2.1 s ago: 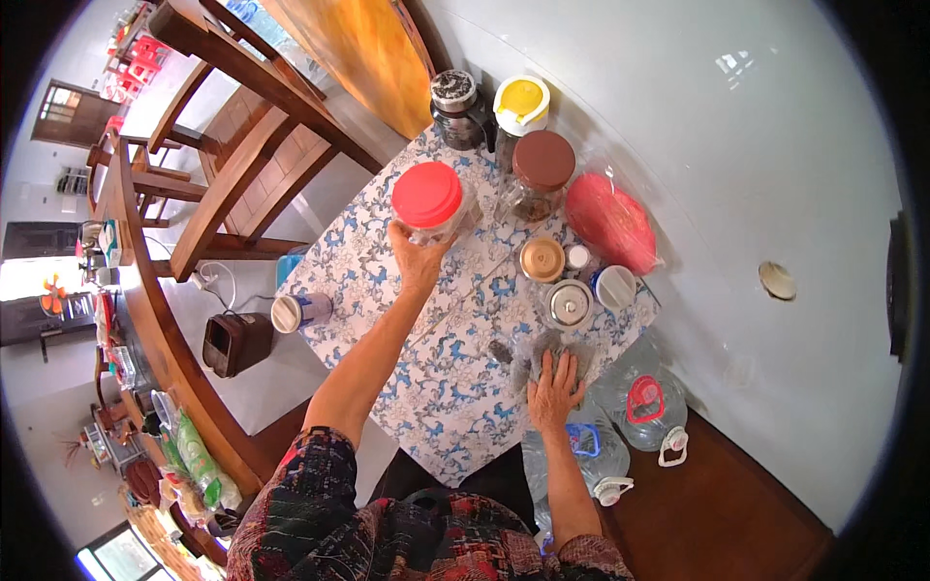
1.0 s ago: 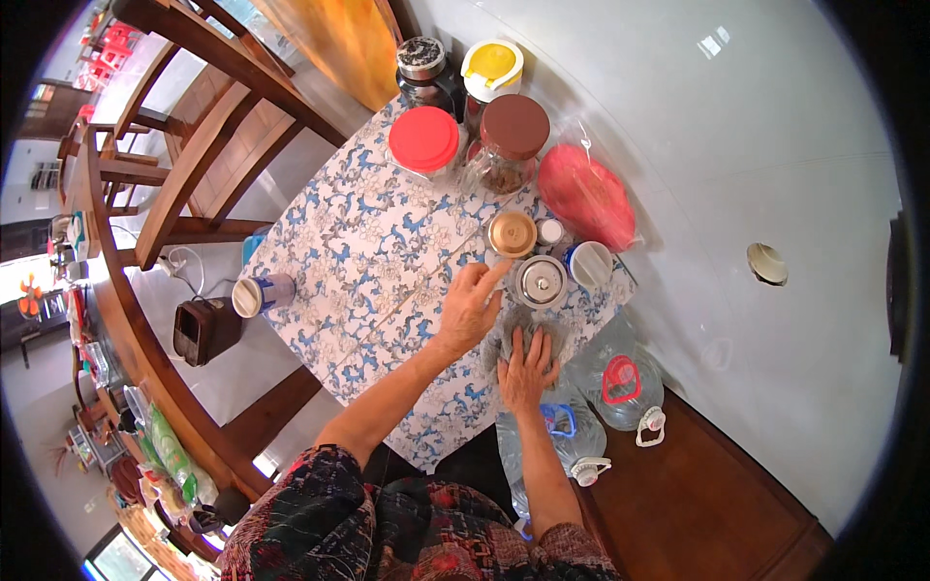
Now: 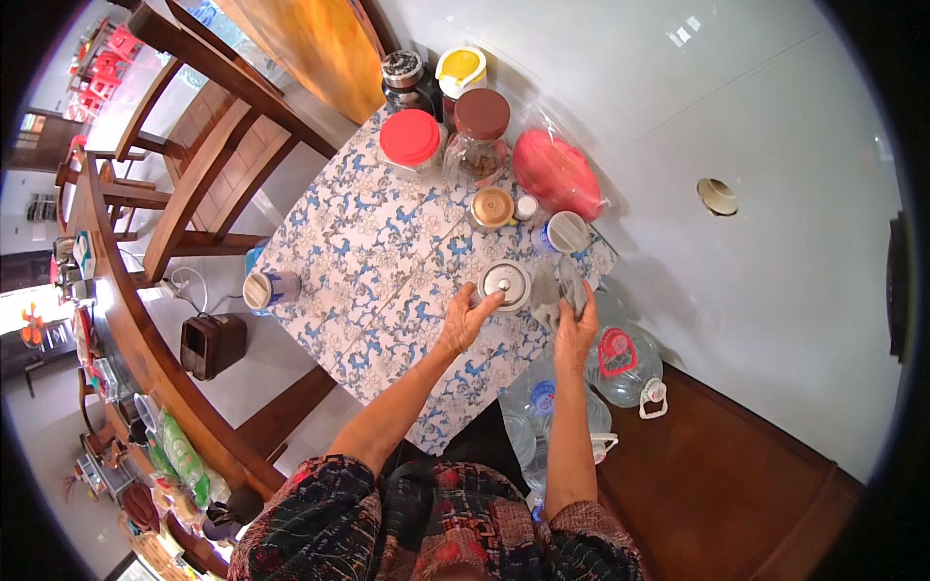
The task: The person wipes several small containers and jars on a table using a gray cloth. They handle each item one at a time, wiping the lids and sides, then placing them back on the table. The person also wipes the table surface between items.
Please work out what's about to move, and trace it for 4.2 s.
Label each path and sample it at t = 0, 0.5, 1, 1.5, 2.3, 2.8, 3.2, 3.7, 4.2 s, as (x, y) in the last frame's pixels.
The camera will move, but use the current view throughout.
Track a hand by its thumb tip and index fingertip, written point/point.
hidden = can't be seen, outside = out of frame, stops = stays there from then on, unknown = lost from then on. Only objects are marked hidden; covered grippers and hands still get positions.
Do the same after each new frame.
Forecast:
gray cloth: (557, 290) (477, 338) (427, 411) (419, 475) (269, 469) (332, 428) (337, 424) (317, 425) (351, 423)
glass teapot with metal lid: (504, 286) (450, 343) (408, 413) (351, 457) (289, 426) (267, 423) (289, 409) (344, 469) (333, 481)
left hand: (501, 296)/(479, 307) (437, 351)/(423, 359) (394, 432)/(362, 420) (322, 479)/(307, 462) (242, 444)/(263, 394) (232, 445)/(248, 413) (255, 433)/(262, 406) (337, 497)/(293, 475) (329, 511)/(286, 490)
right hand: (562, 304)/(575, 281) (477, 369)/(478, 337) (452, 438)/(413, 423) (426, 476)/(406, 447) (294, 517)/(267, 466) (346, 415)/(317, 382) (343, 418)/(338, 384) (341, 458)/(317, 408) (312, 412)/(310, 408)

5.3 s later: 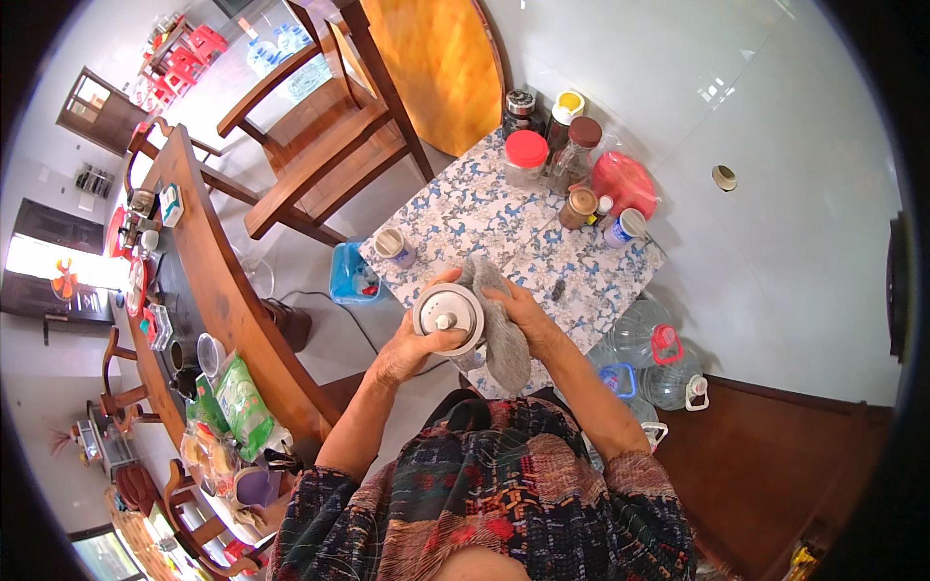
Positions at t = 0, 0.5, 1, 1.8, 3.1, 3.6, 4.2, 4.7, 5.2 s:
gray cloth: (500, 322) (478, 287) (469, 274) (493, 301) (500, 303) (511, 307) (559, 284) (488, 326) (494, 311)
glass teapot with metal lid: (452, 315) (436, 285) (442, 303) (436, 281) (460, 290) (462, 316) (442, 312) (436, 310) (434, 303)
left hand: (461, 337)/(456, 272) (434, 287)/(446, 261) (438, 317)/(455, 282) (432, 285)/(434, 258) (470, 313)/(459, 279) (483, 372)/(462, 294) (449, 325)/(415, 281) (430, 313)/(397, 281) (424, 314)/(373, 286)
right hand: (484, 287)/(470, 280) (490, 327)/(475, 298) (477, 315)/(467, 269) (487, 319)/(488, 295) (489, 318)/(493, 273) (494, 343)/(490, 283) (552, 283)/(559, 252) (478, 343)/(483, 303) (511, 282)/(465, 272)

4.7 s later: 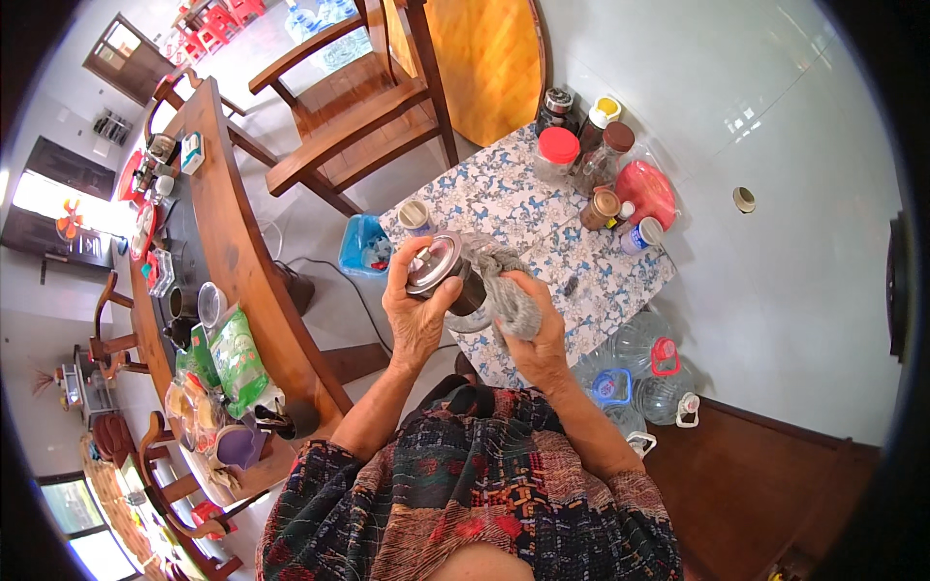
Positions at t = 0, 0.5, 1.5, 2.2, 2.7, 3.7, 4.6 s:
gray cloth: (511, 299) (518, 286) (520, 318) (583, 346) (592, 354) (600, 355) (610, 354)
glass teapot with metal lid: (458, 280) (460, 274) (499, 255) (545, 207) (561, 196) stops
small clear bag with dark contents: (570, 286) (570, 286) (570, 286) (570, 286) (570, 286) (553, 281) (565, 145)
left hand: (458, 278)/(429, 243) (455, 276)/(406, 242) (503, 276)/(477, 236) (555, 225)/(529, 189) (566, 213)/(549, 177) (556, 286)/(548, 276) (575, 166)/(560, 150)
right hand: (499, 316)/(510, 275) (538, 260)/(495, 244) (544, 291)/(518, 297) (599, 330)/(582, 333) (607, 340)/(595, 341) (610, 347)/(602, 344) (617, 347)/(610, 344)

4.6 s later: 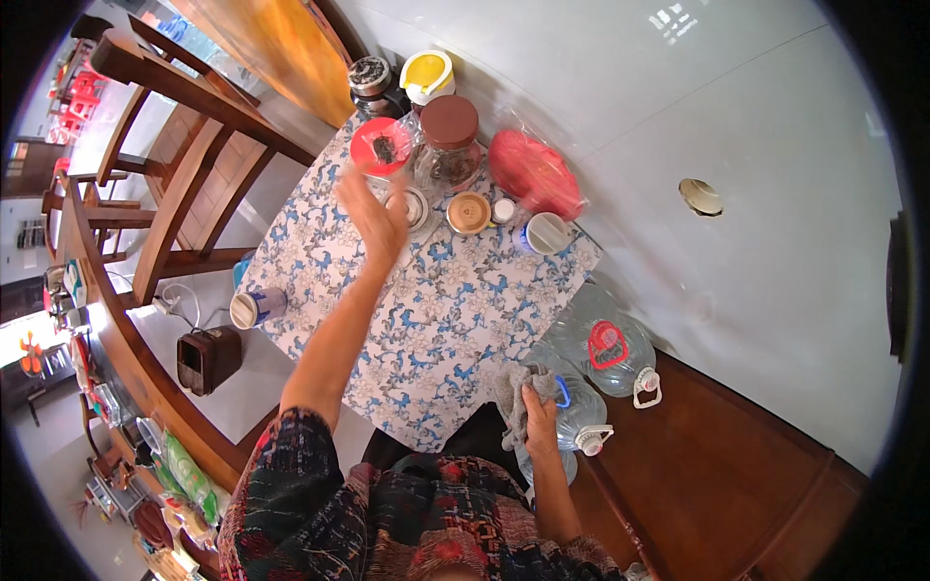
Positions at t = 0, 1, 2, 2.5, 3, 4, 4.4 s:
gray cloth: (520, 395) (571, 349) (296, 465) (346, 490) (373, 489) (294, 499) (333, 430)
blue-labeled canister with white lid: (542, 235) (493, 315) (403, 432) (357, 486) (343, 493) (318, 500) (308, 502)
left hand: (405, 177)/(375, 164) (518, 341)/(488, 283) (376, 483)/(332, 435) (380, 500)/(356, 457) (367, 514)/(336, 465) (364, 494)/(331, 476) (339, 521)/(296, 477)
right hand: (526, 388)/(520, 378) (586, 360)/(579, 333) (314, 475)/(284, 457) (364, 502)/(335, 488) (371, 505)/(358, 462) (319, 504)/(285, 499) (330, 437)/(314, 414)

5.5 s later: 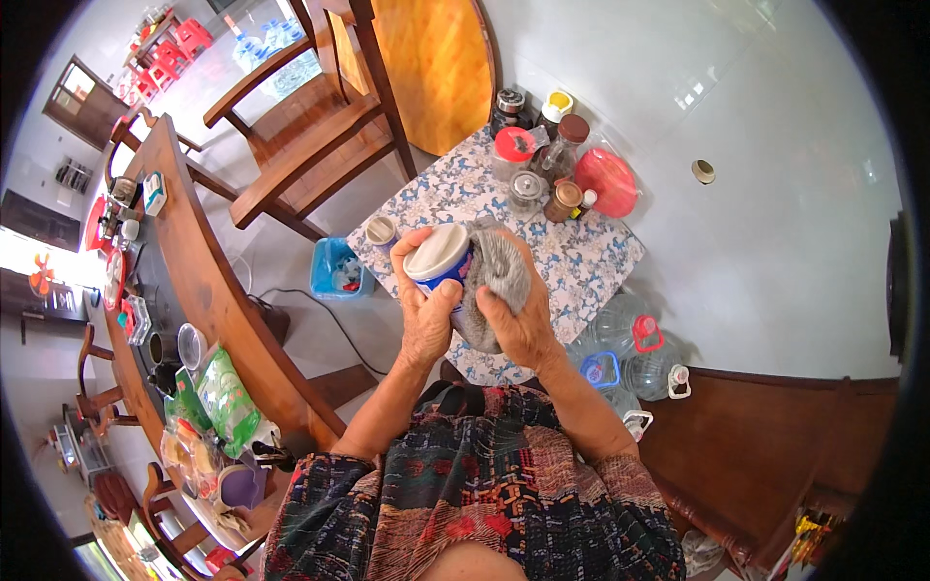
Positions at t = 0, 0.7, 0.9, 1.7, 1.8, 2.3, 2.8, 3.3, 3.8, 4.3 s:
gray cloth: (496, 280) (447, 296) (441, 304) (508, 279) (503, 278) (458, 281) (430, 297) (489, 250) (476, 319) (455, 307)
blue-labeled canister with white lid: (446, 261) (431, 251) (432, 251) (449, 269) (433, 270) (430, 288) (439, 290) (448, 293) (415, 268) (419, 270)
left hand: (457, 282)/(421, 232) (397, 260)/(411, 226) (392, 251)/(410, 220) (414, 265)/(396, 220) (440, 275)/(388, 227) (474, 295)/(425, 240) (457, 310)/(443, 275) (481, 324)/(423, 253) (379, 260)/(361, 229) (387, 286)/(400, 237)
right hand: (478, 291)/(488, 243) (442, 371)/(427, 312) (440, 358)/(429, 315) (519, 275)/(502, 256) (501, 287)/(503, 259) (449, 326)/(451, 270) (434, 349)/(423, 316) (514, 247)/(490, 227) (492, 291)/(467, 283) (454, 333)/(475, 285)

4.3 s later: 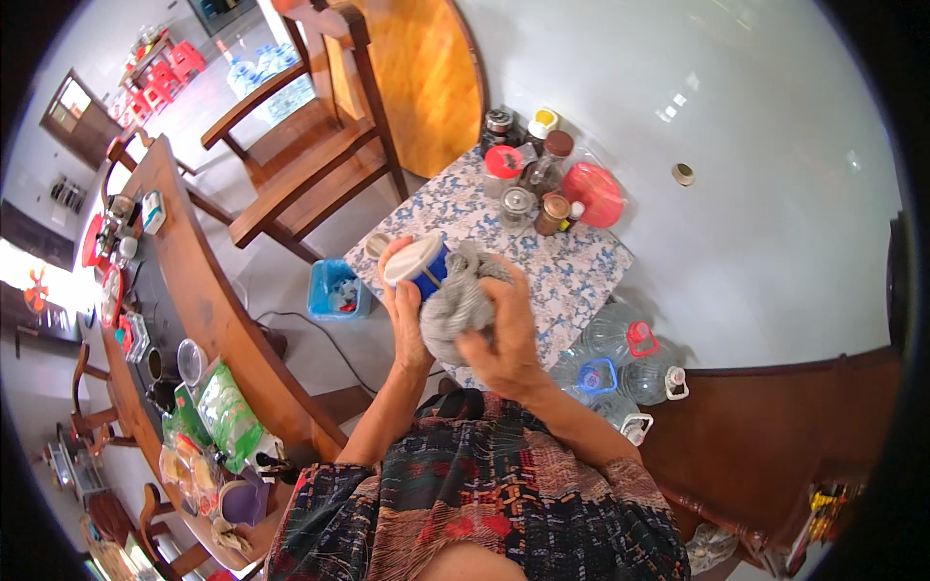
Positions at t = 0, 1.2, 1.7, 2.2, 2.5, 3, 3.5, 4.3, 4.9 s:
gray cloth: (459, 301) (470, 272) (485, 330) (491, 297) (510, 282) (505, 307) (505, 297) stops
blue-labeled canister with white lid: (424, 270) (460, 339) (436, 323) (445, 281) (477, 259) (464, 216) (456, 160) (472, 151) (470, 153)
left hand: (396, 283)/(404, 242) (497, 367)/(447, 291) (420, 311)/(392, 266) (463, 295)/(414, 258) (495, 288)/(443, 247) (474, 236)/(431, 218) (474, 182)/(444, 162) (482, 172)/(460, 149) (414, 289)/(375, 297)
right hand: (460, 326)/(477, 279) (469, 265)/(449, 252) (485, 300)/(465, 292) (493, 302)/(499, 281) (517, 267)/(513, 252) (506, 286)/(498, 282) (510, 304)/(511, 287) (513, 305)/(510, 288) (516, 299)/(516, 283)

